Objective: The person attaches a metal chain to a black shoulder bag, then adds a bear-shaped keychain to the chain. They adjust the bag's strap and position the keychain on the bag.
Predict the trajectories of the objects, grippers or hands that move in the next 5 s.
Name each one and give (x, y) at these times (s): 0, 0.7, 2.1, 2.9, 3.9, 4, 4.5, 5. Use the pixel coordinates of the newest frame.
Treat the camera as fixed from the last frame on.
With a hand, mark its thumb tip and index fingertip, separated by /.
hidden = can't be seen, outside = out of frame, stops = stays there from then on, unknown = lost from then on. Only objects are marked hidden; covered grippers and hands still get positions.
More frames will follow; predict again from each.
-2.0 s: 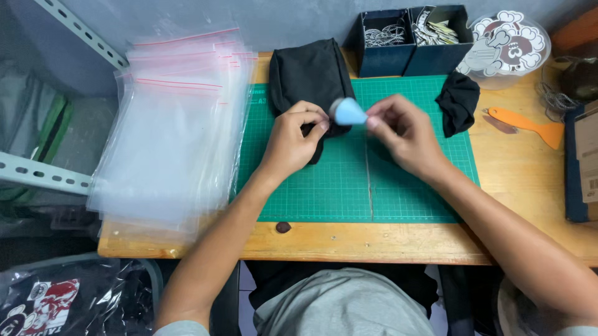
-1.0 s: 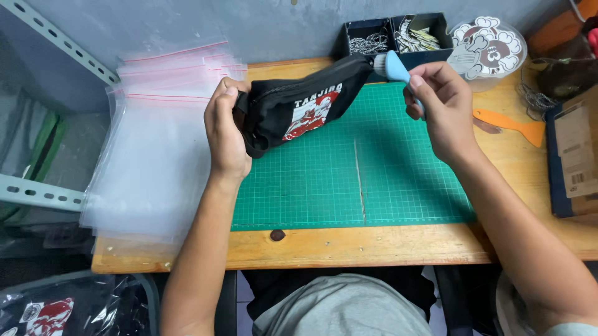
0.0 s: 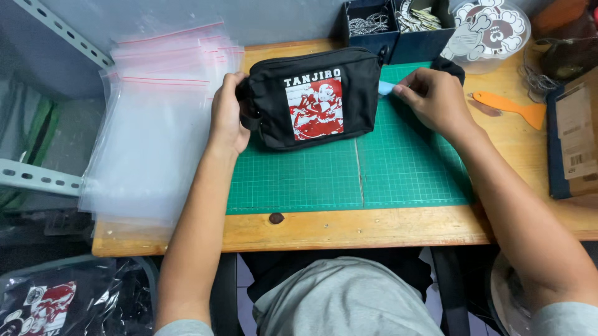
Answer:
black Tanjiro pouch bag: (315, 99) (312, 102) (334, 123) (333, 113) (325, 173) (328, 174) (324, 148) (308, 155)
light blue brush: (389, 89) (374, 116) (401, 75) hidden (418, 86) stops
left hand: (245, 74)/(251, 82) (251, 82)/(259, 86) (223, 67)/(236, 55) (273, 82)/(271, 83) (310, 101)/(313, 99) (321, 104)/(325, 104) (316, 91)/(306, 79) (313, 102)/(318, 94)
right hand: (400, 90)/(402, 87) (388, 115)/(379, 111) (394, 75)/(396, 71) (393, 85)/(395, 72) (355, 130)/(346, 126) (347, 126)/(336, 106) (358, 109)/(352, 89) (356, 110)/(346, 104)

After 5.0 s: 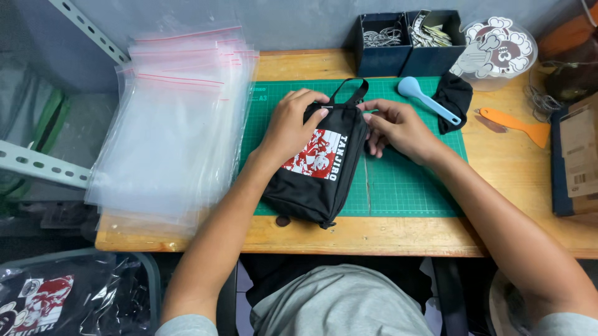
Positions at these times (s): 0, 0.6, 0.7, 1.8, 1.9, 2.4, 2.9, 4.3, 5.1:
black Tanjiro pouch bag: (316, 161) (315, 159) (316, 160) (319, 143) (309, 139) (311, 144) (315, 100) (327, 130) (319, 126)
left hand: (324, 109)/(330, 101) (330, 111)/(332, 96) (330, 110)/(333, 97) (313, 79)/(316, 75) (298, 76)/(302, 69) (340, 112)/(341, 109) (346, 103)/(346, 101) (312, 95)/(308, 78) (288, 98)/(301, 82)
right hand: (366, 119)/(356, 112) (369, 121)/(362, 114) (370, 120)/(369, 115) (354, 135)/(354, 131) (355, 139)/(355, 135) (357, 131)/(355, 124) (349, 138)/(344, 132) (338, 142)/(343, 129) (418, 103)/(423, 110)

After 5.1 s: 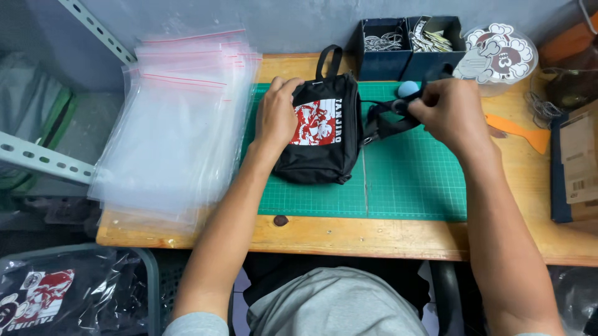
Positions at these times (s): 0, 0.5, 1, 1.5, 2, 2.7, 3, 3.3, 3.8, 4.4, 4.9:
black Tanjiro pouch bag: (319, 128) (316, 130) (309, 123) (308, 126) (314, 128) (314, 148) (306, 144) stops
black shoulder strap: (390, 119) (393, 128) (401, 124) (384, 134) (387, 132) (389, 140) stops
small metal ball chain: hidden hidden hidden hidden hidden hidden hidden hidden hidden (398, 19) (366, 117)
left hand: (290, 100)/(302, 84) (317, 99)/(311, 101) (324, 156)/(315, 158) (328, 151)/(319, 150) (320, 132)/(327, 96) (332, 123)/(343, 108) (363, 53)/(369, 40) (370, 39)/(374, 40) (370, 25)/(375, 22) (387, 35)/(388, 17) (369, 91)/(371, 86)
right hand: (418, 106)/(422, 113) (406, 102)/(430, 75) (342, 173)/(344, 169) (375, 131)/(373, 125) (379, 122)/(374, 110) (404, 27)/(395, 29) (397, 21)/(389, 21) (388, 23)/(385, 28) (394, 21)/(382, 14) (404, 15)/outside (380, 93)/(366, 91)

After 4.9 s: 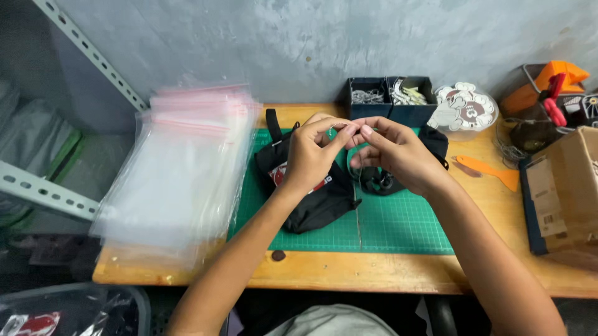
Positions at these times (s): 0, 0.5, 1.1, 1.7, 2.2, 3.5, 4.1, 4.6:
black Tanjiro pouch bag: (304, 187) (304, 187) (304, 187) (291, 161) (301, 143) (300, 146) (287, 179) (281, 191)
left hand: (352, 128)/(353, 123) (348, 151)/(349, 143) (343, 157)/(343, 151) (348, 179)/(347, 177) (342, 170)/(332, 175) (348, 167)/(334, 170) (341, 161)/(338, 152) (335, 164)/(334, 162)
right hand: (362, 129)/(350, 128) (350, 156)/(346, 151) (358, 152)/(354, 151) (360, 155)/(357, 152) (349, 167)/(352, 161) (348, 153)/(349, 150) (349, 151)/(348, 150) (352, 156)/(350, 158)

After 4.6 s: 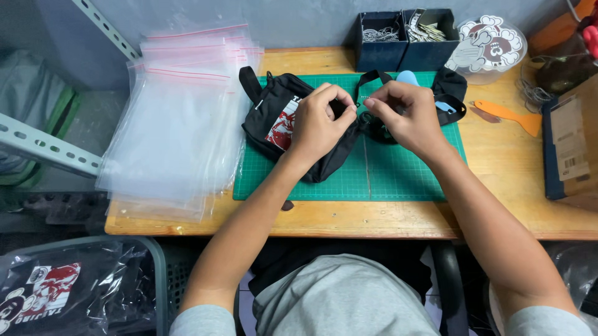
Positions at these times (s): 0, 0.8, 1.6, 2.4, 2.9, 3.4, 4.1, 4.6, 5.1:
small metal ball chain: (362, 104) (360, 110) (361, 114) (353, 111) (345, 111) (343, 128) (290, 189) (252, 233) (252, 233)
left hand: (351, 110)/(350, 107) (353, 113)/(352, 112) (352, 112)/(351, 112) (347, 104)/(348, 92) (327, 92)/(332, 87) (336, 105)/(339, 103) (379, 58)/(389, 60) (364, 54)/(378, 47) (368, 75)/(365, 80)
right hand: (370, 103)/(368, 104) (365, 113)/(363, 119) (369, 114)/(364, 121) (363, 116)/(360, 113) (359, 115)/(352, 117) (358, 138)/(342, 117) (418, 51)/(416, 45) (387, 68)/(387, 52) (406, 49)/(386, 68)

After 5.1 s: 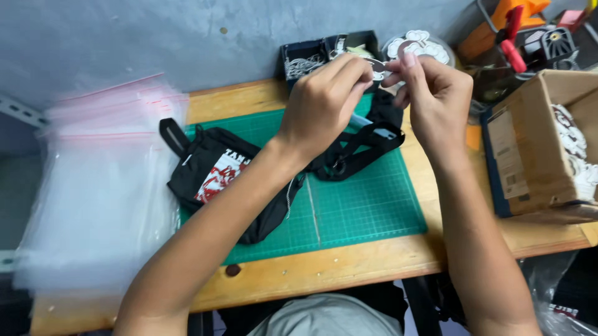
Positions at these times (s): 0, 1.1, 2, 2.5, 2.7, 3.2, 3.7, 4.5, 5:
small metal ball chain: (290, 194) (357, 138) (341, 128) (349, 123) (348, 122) (356, 108) (356, 109) stops
brown and white bear-shaped keychain tag: (378, 69) (379, 92) (356, 109) (365, 103) (364, 101) (378, 87) (370, 94) (367, 97) (367, 97)
left hand: (366, 78)/(362, 84) (348, 155)/(350, 153) (355, 128)/(328, 54) (361, 129)/(324, 54) (360, 130)/(327, 54) (359, 119)/(356, 100) (351, 114)/(353, 105) stops
right hand: (407, 51)/(385, 70) (390, 97)/(384, 77) (362, 113)/(372, 102) (371, 107)/(376, 97) (372, 107)/(377, 98) (385, 95)/(377, 87) (377, 99)/(375, 94) stops

